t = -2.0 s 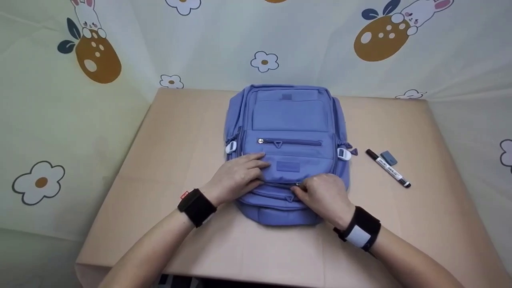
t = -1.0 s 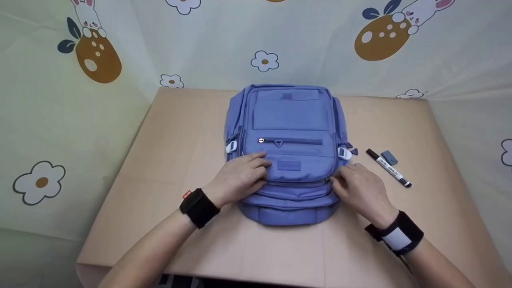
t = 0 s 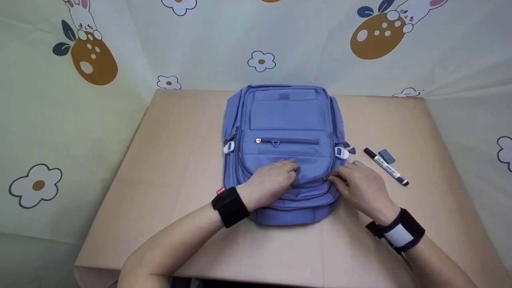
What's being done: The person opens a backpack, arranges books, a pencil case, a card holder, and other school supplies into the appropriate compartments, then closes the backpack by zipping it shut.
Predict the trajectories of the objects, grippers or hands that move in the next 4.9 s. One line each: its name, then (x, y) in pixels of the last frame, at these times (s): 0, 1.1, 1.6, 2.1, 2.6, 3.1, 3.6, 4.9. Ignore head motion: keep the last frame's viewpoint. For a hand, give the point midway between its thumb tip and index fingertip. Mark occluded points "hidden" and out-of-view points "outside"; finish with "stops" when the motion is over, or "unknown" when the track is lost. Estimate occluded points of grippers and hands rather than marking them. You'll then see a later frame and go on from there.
left hand: (287, 181) (284, 186) (287, 185) (287, 184) (286, 184) (281, 183) (265, 172) (257, 115)
right hand: (329, 179) (336, 161) (336, 140) (332, 137) (319, 175) (324, 170) (327, 161) (360, 127)

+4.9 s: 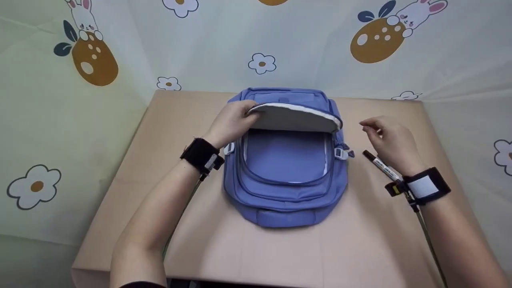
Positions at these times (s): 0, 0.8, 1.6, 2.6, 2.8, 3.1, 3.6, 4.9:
black and white marker: (385, 168) (382, 166) (308, 148) stops
small blue eraser: (386, 160) (386, 160) (386, 160) (386, 160) (386, 160) (386, 160) (386, 160) (356, 133)
right hand: (360, 130) (380, 166) (303, 148) (305, 138) (306, 138) (311, 141) (375, 142) (354, 138)

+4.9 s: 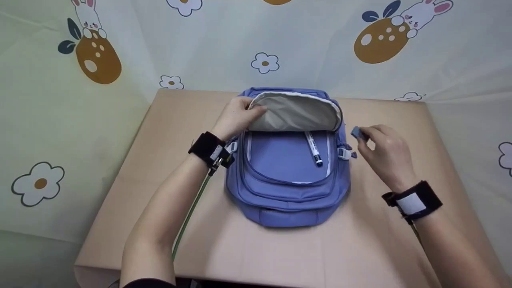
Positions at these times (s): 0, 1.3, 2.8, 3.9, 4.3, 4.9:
small blue eraser: (359, 134) (291, 147) hidden hidden hidden hidden
left hand: (255, 114) (256, 117) (259, 170) (317, 177) stops
right hand: (357, 138) (323, 109) (329, 172) (339, 147) (335, 138) (340, 146)

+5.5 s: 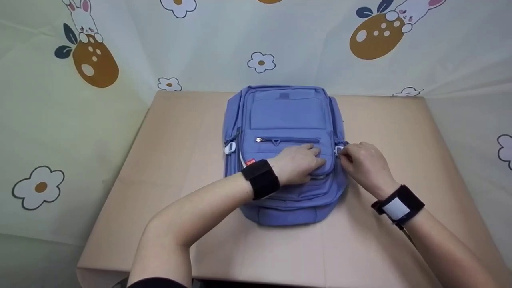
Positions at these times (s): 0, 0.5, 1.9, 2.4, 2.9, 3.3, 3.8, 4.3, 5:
left hand: (313, 171) (312, 172) (314, 172) (302, 173) (285, 169) (284, 169) (284, 171) (285, 169) (265, 170)
right hand: (339, 158) (336, 154) (328, 184) (330, 184) (329, 185) (328, 187) (307, 190) (297, 190) (299, 191)

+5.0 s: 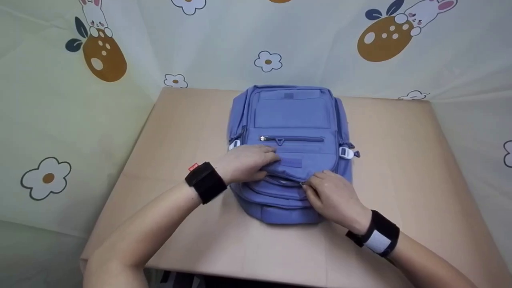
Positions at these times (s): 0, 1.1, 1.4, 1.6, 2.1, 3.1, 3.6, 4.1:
left hand: (269, 169) (261, 169) (259, 169) (258, 169) (257, 171) (268, 178) (260, 179) (247, 172)
right hand: (303, 190) (274, 184) (278, 186) (293, 181) (300, 184) stops

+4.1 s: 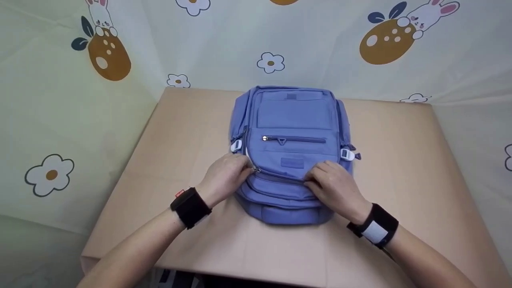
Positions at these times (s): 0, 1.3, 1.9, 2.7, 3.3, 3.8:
left hand: (248, 172) (252, 173) (240, 155) (239, 156) (240, 139) unknown
right hand: (302, 183) (273, 179) (272, 180) (257, 172) (258, 172) unknown

